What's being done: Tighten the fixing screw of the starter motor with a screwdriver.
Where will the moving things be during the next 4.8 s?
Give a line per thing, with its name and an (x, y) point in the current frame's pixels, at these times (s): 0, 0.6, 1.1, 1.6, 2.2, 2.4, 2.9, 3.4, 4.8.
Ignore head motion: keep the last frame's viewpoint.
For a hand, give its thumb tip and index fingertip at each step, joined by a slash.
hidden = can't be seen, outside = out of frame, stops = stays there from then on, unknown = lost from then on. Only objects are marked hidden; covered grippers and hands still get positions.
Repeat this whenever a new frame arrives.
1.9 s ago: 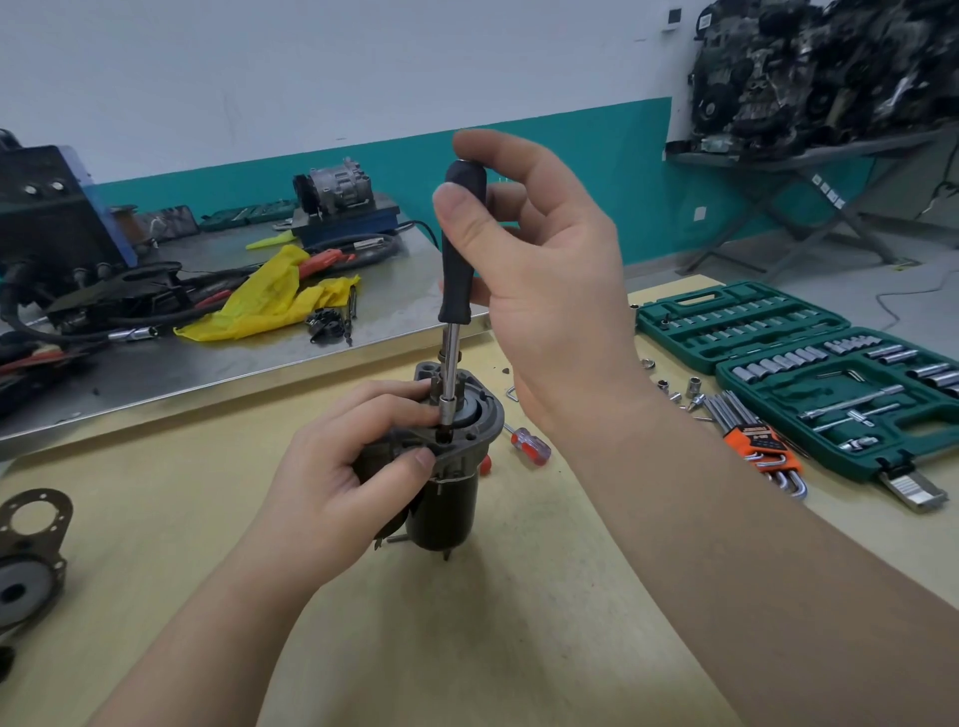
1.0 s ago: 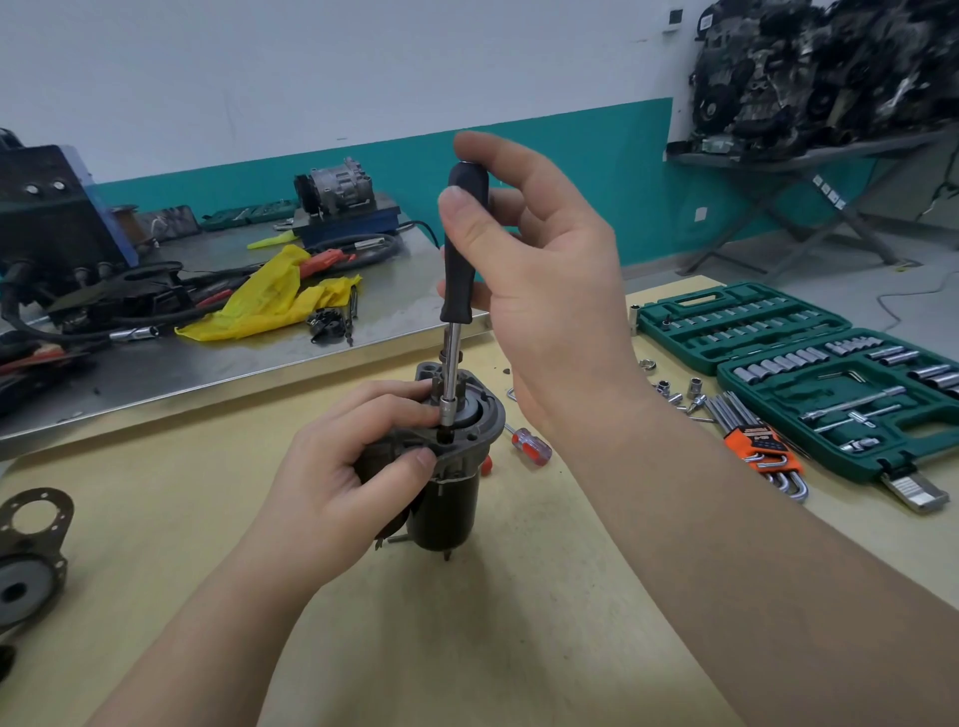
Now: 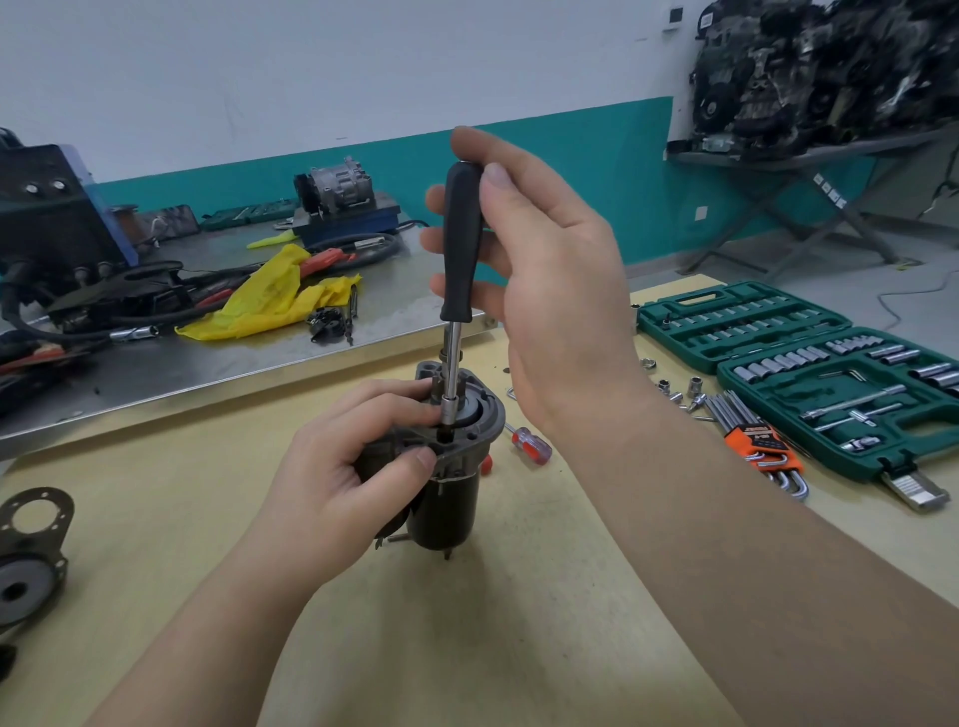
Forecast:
right hand: (485, 194)/(451, 161) (452, 204)/(455, 154) (450, 199)/(454, 157) (455, 202)/(456, 160) (449, 201)/(447, 159) (480, 198)/(447, 162) (468, 197)/(450, 163) (469, 197)/(457, 160) (459, 204)/(454, 163)

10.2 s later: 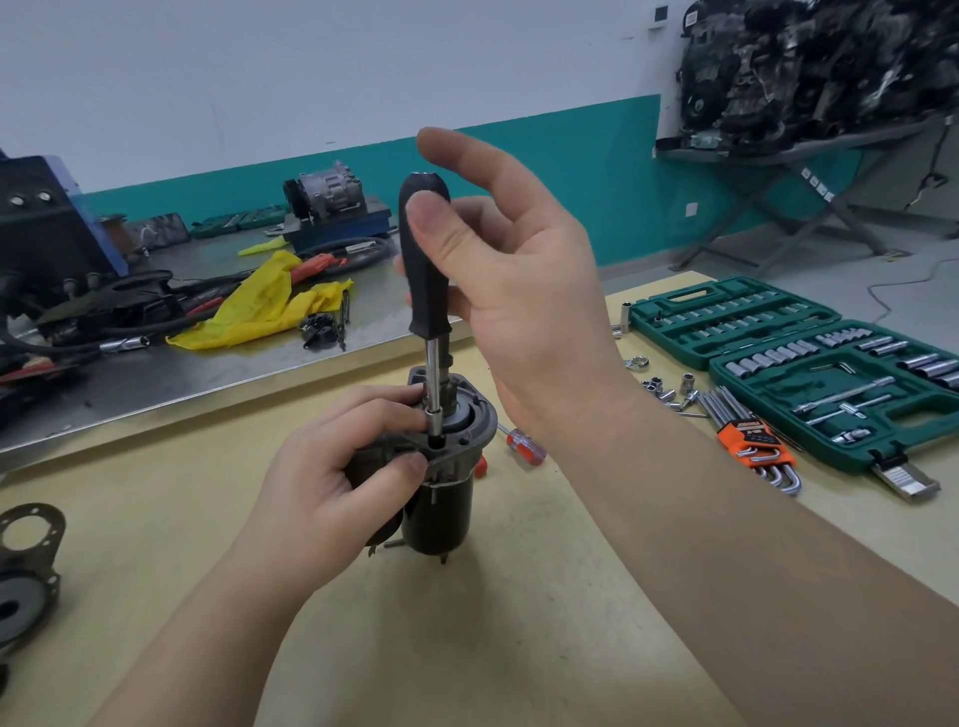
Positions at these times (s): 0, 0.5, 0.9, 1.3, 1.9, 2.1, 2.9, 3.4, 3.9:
black-handled screwdriver: (430, 295) (433, 296) (450, 296) (431, 297) (433, 297) (453, 296) (523, 446) (532, 495) (515, 488)
starter motor: (436, 478) (435, 479) (437, 477) (436, 476) (435, 474) (435, 472) (416, 470) (396, 472) (339, 502)
left hand: (410, 463)/(431, 442) (409, 460)/(434, 439) (411, 462)/(434, 439) (435, 472)/(432, 440) (446, 487)/(432, 439) (450, 483)/(438, 433) (430, 495)/(425, 433) (409, 495)/(406, 424) (307, 560)/(313, 411)
right hand: (420, 215)/(423, 165) (422, 228)/(423, 176) (442, 216)/(449, 196) (417, 242)/(403, 202) (406, 242)/(420, 216) (416, 235)/(458, 223) (473, 380)/(457, 358) (453, 439)/(454, 434) (412, 526)/(400, 515)

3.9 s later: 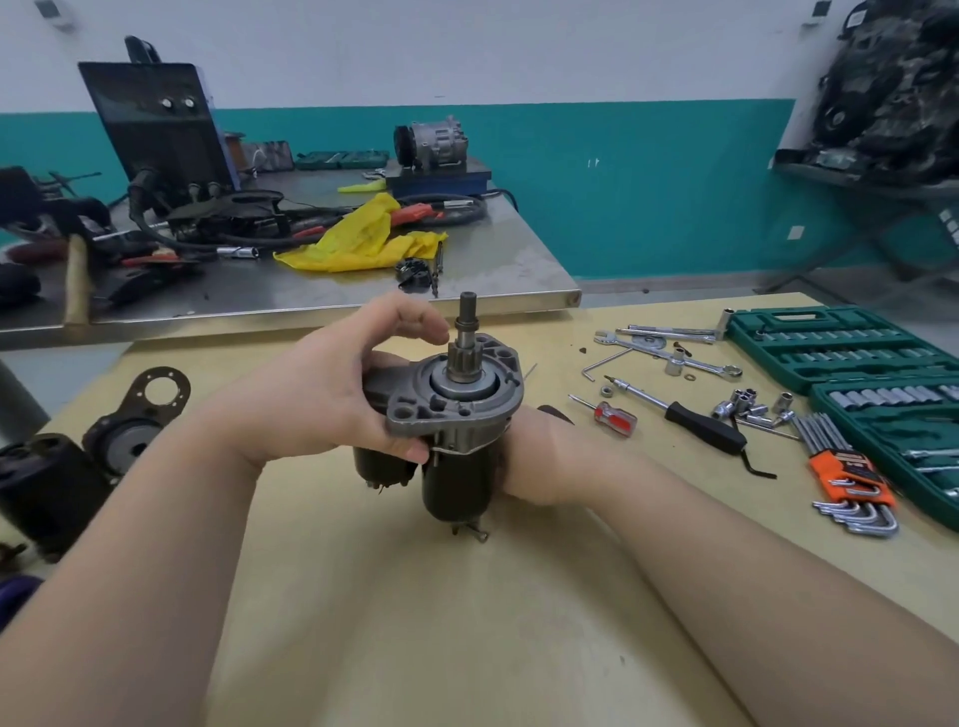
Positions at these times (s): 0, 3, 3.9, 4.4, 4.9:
starter motor: (454, 423) (451, 598) (322, 622) (429, 488) (429, 483)
long steel screw: hidden hidden hidden (498, 444) (479, 455)
long steel screw: hidden hidden (445, 495) (502, 463) hidden
left hand: (418, 466)/(446, 335) (425, 467)/(456, 457) (282, 533)/(318, 552) (391, 441)/(397, 471) (383, 439)/(411, 451)
right hand: (487, 470)/(475, 458) (452, 497)/(444, 477) (451, 479)/(451, 487) (516, 452)/(514, 454) (512, 466)/(496, 465)

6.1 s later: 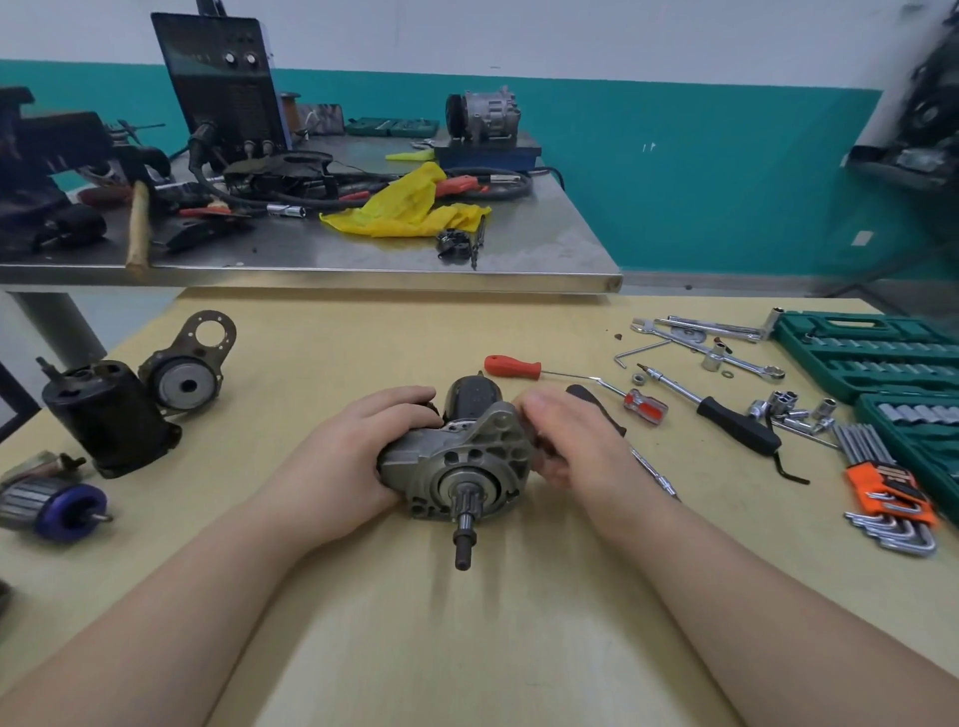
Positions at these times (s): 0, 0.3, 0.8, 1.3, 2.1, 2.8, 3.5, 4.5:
starter motor: (465, 456) (458, 452) (446, 408) (454, 397) (454, 366) (460, 373) (464, 375) (453, 375)
long steel screw: hidden hidden (552, 406) (548, 393) (540, 380) (545, 392) (530, 268) (494, 335)
left hand: (410, 479)/(439, 424) (399, 478)/(436, 420) (386, 432)/(394, 360) (429, 438)/(356, 333) (502, 426)/(409, 313) (499, 427)/(410, 306) stops
right hand: (515, 412)/(521, 445) (495, 428)/(519, 453) (513, 341)/(521, 383) (516, 338)/(517, 366) (513, 334)/(498, 352) (520, 344)/(511, 364) (523, 278)/(524, 259) (488, 317)/(492, 296)

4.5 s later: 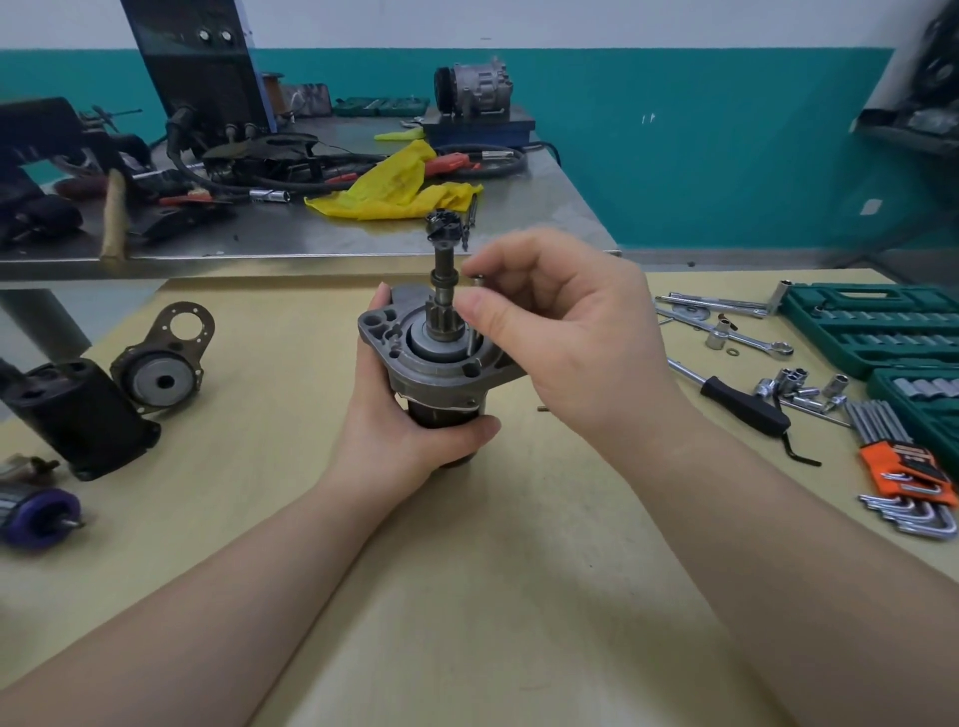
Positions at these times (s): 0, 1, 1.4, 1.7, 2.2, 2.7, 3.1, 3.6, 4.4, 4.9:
black-handled screwdriver: (616, 434) (616, 434) (616, 434) (616, 434) (616, 434) (616, 434) (616, 434) (622, 426) (617, 207) (527, 123)
long steel screw: (475, 318) (466, 359) (469, 357) (468, 361) (468, 362) (480, 372) (472, 375) (474, 382) (471, 381) (468, 376)
left hand: (490, 423)/(390, 292) (489, 416)/(385, 290) (491, 419)/(381, 288) (488, 421)/(384, 295) (482, 410)/(388, 295) (486, 427)/(394, 298) (488, 422)/(394, 296) (494, 420)/(399, 294) (497, 421)/(398, 288) (495, 404)/(390, 285)
right hand: (468, 298)/(471, 275) (481, 381)/(456, 344) (493, 371)/(461, 330) (492, 377)/(455, 340) (490, 375)/(462, 349) (484, 390)/(482, 376) (477, 390)/(474, 373) (585, 374)/(596, 374) (615, 163)/(616, 144) (517, 105)/(525, 49)

